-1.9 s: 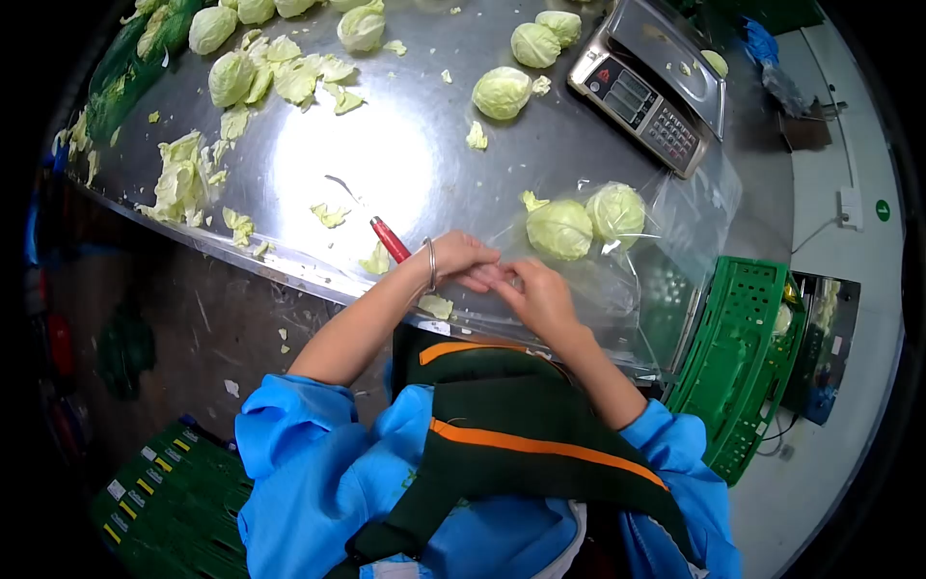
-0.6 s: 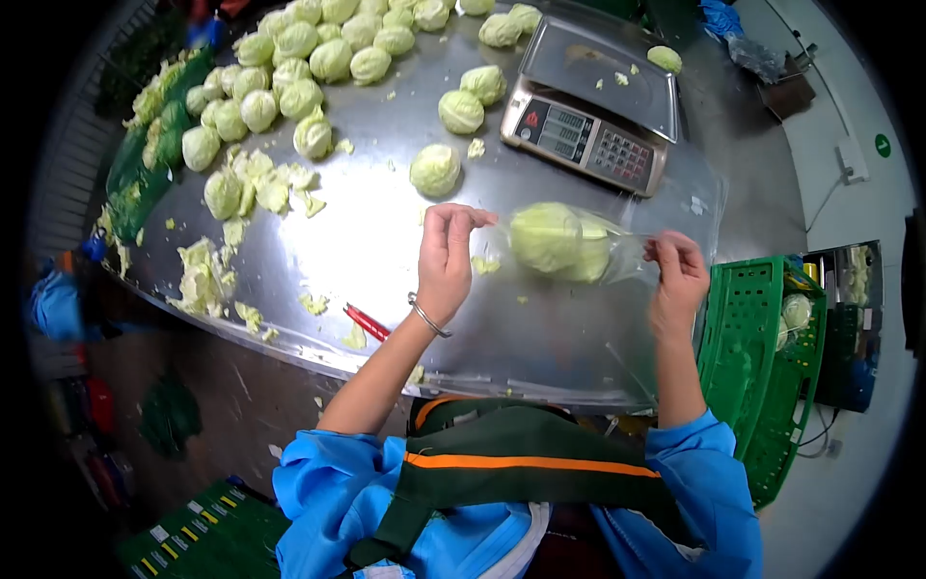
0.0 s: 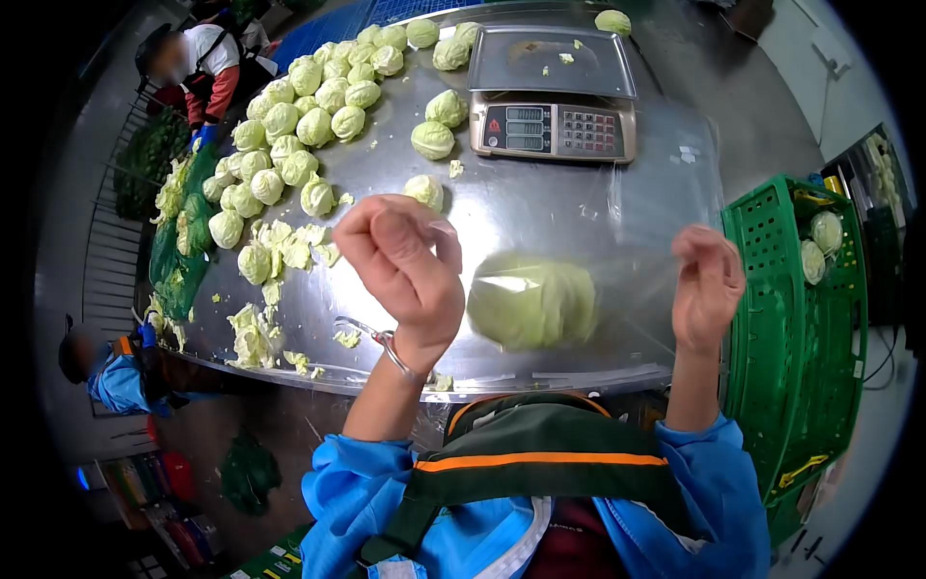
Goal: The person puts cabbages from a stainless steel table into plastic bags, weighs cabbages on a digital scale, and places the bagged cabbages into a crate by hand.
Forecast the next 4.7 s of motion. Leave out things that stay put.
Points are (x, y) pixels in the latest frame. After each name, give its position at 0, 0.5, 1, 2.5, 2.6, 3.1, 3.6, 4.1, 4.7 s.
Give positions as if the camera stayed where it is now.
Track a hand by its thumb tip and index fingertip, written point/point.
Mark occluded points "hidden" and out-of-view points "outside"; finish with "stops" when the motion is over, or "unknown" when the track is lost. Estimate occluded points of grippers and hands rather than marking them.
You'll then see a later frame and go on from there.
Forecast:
clear bag holding two cabbages: (532, 303) (519, 311) (504, 329) (644, 287) (783, 254) (819, 253) (798, 240) (812, 228) (812, 228)
clear plastic bag: hidden hidden hidden hidden hidden (663, 185) (663, 264) (452, 310) (364, 272)
left hand: (397, 207)/(394, 213) (422, 257)/(424, 260) (418, 314)/(420, 321) (672, 328)/(651, 186) (779, 301)/(785, 167) (658, 221)/(664, 202) (650, 242)/(658, 235) (453, 340)/(445, 338) (306, 286)/(288, 278)
right hand: (702, 246)/(695, 244) (629, 271)/(619, 274) (558, 294)/(556, 306) (702, 273)/(667, 259) (819, 255)/(789, 221) (824, 272)/(806, 254) (797, 256)/(785, 252) (755, 162)/(751, 153) (370, 138)/(362, 122)

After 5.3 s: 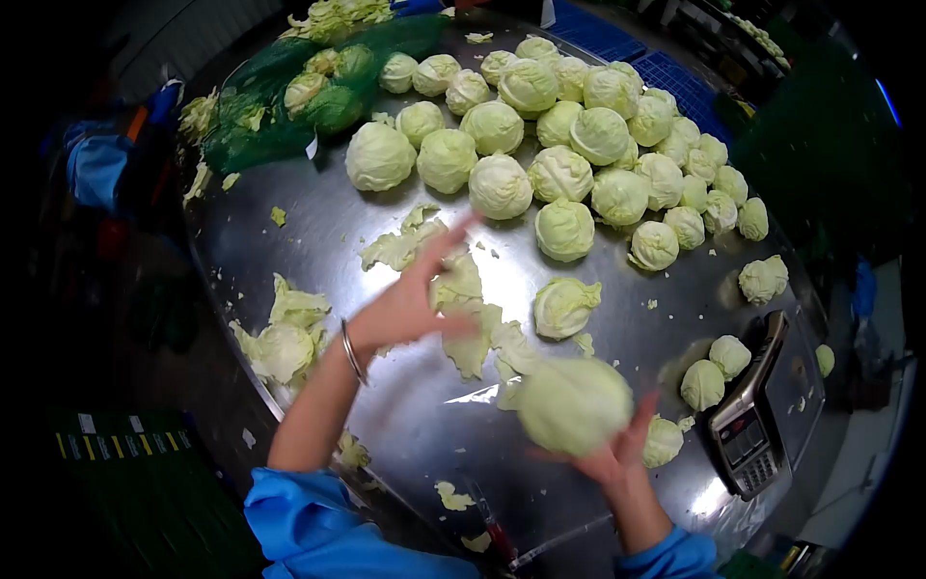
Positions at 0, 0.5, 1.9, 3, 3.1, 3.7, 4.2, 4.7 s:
clear plastic bag: (543, 470) (543, 470) (612, 550) outside outside (591, 557) (634, 570) outside
green cabbage: (574, 405) (782, 457) outside (608, 482) (608, 482) (608, 482) (630, 506) outside
pale cabbage: (499, 187) (496, 185) outside outside outside (587, 576) outside outside
left hand: (479, 326)/(474, 222) (512, 190)/(461, 162) outside outside outside outside outside outside/(696, 578)
right hand: (657, 392)/(584, 368) (801, 476)/(784, 449) outside outside outside outside/(641, 562) (689, 559)/(682, 560) outside

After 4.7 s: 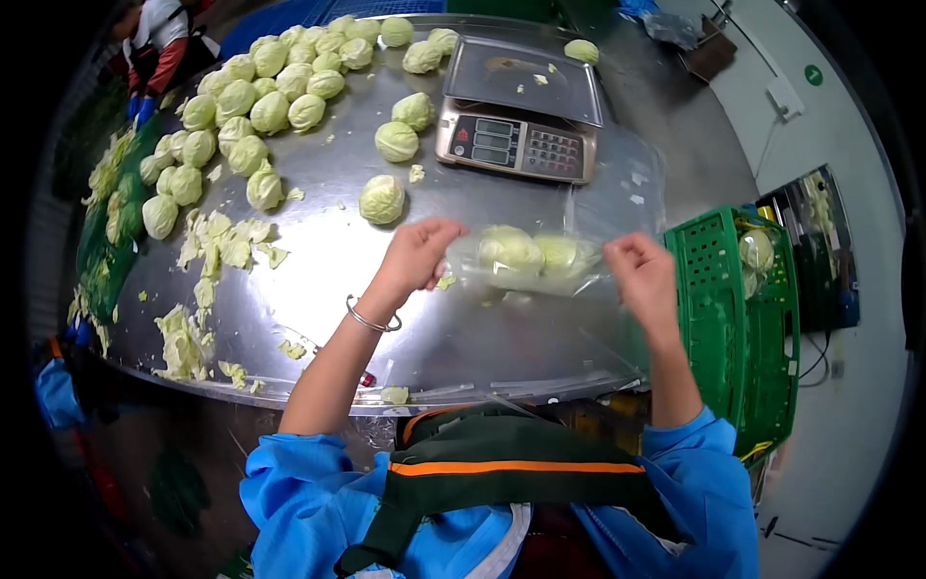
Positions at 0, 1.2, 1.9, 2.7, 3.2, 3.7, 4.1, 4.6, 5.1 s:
clear plastic bag: (530, 262) (514, 291) (534, 276) (526, 307) (488, 334) (497, 323) (518, 311) (797, 295) (736, 254)
green cabbage: (561, 261) (538, 259) (568, 256) (547, 325) (513, 319) (512, 305) (547, 305) (775, 282) hidden
pale cabbage: (508, 255) (495, 276) (526, 282) (497, 313) (467, 342) (471, 339) (495, 322) (808, 299) (729, 254)
left hand: (456, 228)/(465, 237) (395, 293)/(398, 316) (442, 281)/(445, 250) (443, 247)/(443, 255) (419, 339)/(415, 346) (479, 328)/(472, 303) (491, 254)/(476, 287) (631, 266)/(637, 250) (622, 246)/(619, 243)
right hand: (610, 250)/(612, 253) (624, 443)/(622, 423) (587, 265)/(589, 260) (631, 267)/(628, 275) (550, 318)/(544, 336) (547, 294)/(546, 297) (586, 273)/(543, 290) (795, 304)/(781, 287) (715, 277)/(704, 272)

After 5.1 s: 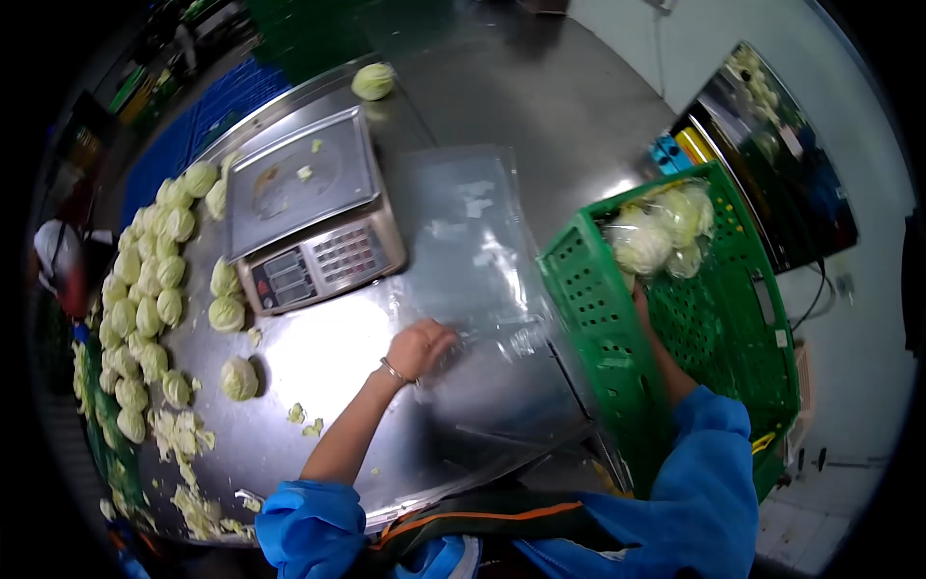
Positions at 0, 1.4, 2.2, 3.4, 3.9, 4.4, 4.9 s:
clear plastic bag: (470, 282) (245, 436) (163, 478) (247, 470) (201, 470) (173, 464) (191, 496)
green cabbage: hidden (141, 328) (162, 407) (329, 481) (224, 448) (224, 448) hidden
green cabbage: (155, 362) (155, 362) (155, 362) (155, 362) (155, 362) (155, 360) (154, 464)
left hand: (451, 341)/(449, 335) (285, 494)/(272, 470) (167, 460)/(141, 442) (283, 498)/(268, 482) (201, 499)/(172, 471) (159, 371)/(134, 359) (129, 477)/(136, 449)
right hand: (628, 283)/(617, 275) (154, 333)/(128, 329) (150, 429)/(153, 380) (310, 477)/(313, 486) (215, 435)/(207, 421) (175, 465)/(171, 460) (181, 468)/(182, 466)

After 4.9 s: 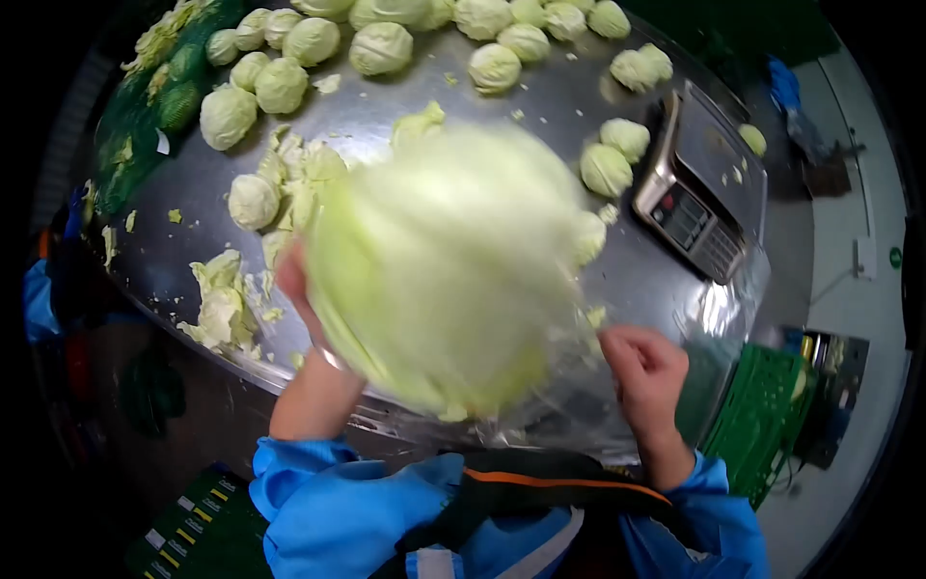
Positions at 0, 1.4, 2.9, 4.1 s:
clear plastic bag: (557, 391) (728, 387) (675, 376) (640, 425)
green cabbage: hidden (697, 319) (684, 330) (604, 415)
green cabbage: (441, 268) (734, 360) (694, 364) (647, 419)
left hand: (379, 270)/(479, 221) (716, 375)/(719, 362) (629, 401)/(652, 395) (614, 434)/(607, 443)
right hand: (607, 345)/(604, 341) (757, 401)/(760, 394) (684, 421)/(694, 414) (682, 394)/(675, 407)

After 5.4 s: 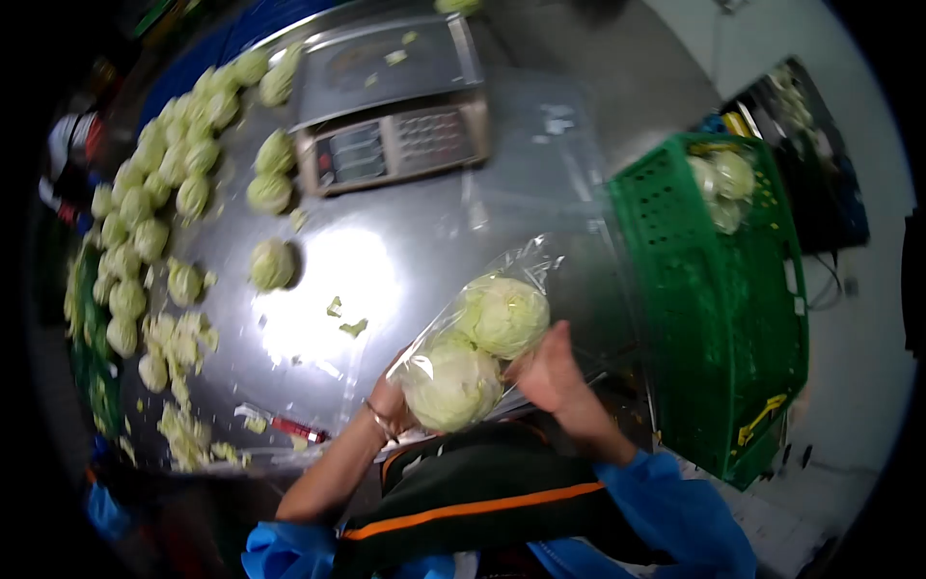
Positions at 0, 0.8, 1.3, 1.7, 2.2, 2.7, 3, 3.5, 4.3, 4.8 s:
clear plastic bag: (477, 345) (772, 236) (744, 250) (744, 250) hidden hidden hidden hidden hidden hidden
green cabbage: (450, 384) (739, 270) (731, 256) hidden hidden hidden hidden hidden hidden hidden
green cabbage: (503, 314) (765, 246) (752, 235) hidden hidden hidden hidden hidden hidden hidden
clear plastic bag: (311, 369) (295, 351) (310, 357) (261, 311) hidden hidden hidden hidden hidden hidden
small pale cabbage: (153, 372) (153, 372) (153, 372) (153, 372) (151, 369) (198, 284) (207, 255) (173, 305) (173, 305) hidden
green cabbage: (129, 298) (129, 298) (129, 298) (129, 298) (129, 298) (129, 298) (126, 294) (162, 280) (231, 265) (312, 293)
pale veined cabbage: (150, 239) (150, 239) (150, 239) (150, 239) (150, 239) (150, 239) (150, 239) (150, 239) (163, 236) (165, 265)
left hand: (416, 346)/(444, 345) (375, 382)/(359, 361) (281, 355)/(287, 361) (293, 361)/(287, 352) (155, 368)/(137, 386) (142, 316)/(112, 317) (139, 288)/(114, 289) (133, 294)/(103, 277) (168, 251)/(140, 241) (121, 287)/(159, 248)
right hand: (560, 316)/(504, 299) (777, 251)/(780, 251) (780, 198)/(781, 192) (339, 271)/(333, 205) (439, 311)/(449, 287) (177, 276)/(196, 285) (203, 280)/(197, 235) (150, 258)/(168, 277) (236, 243)/(226, 258) (340, 278)/(288, 265)

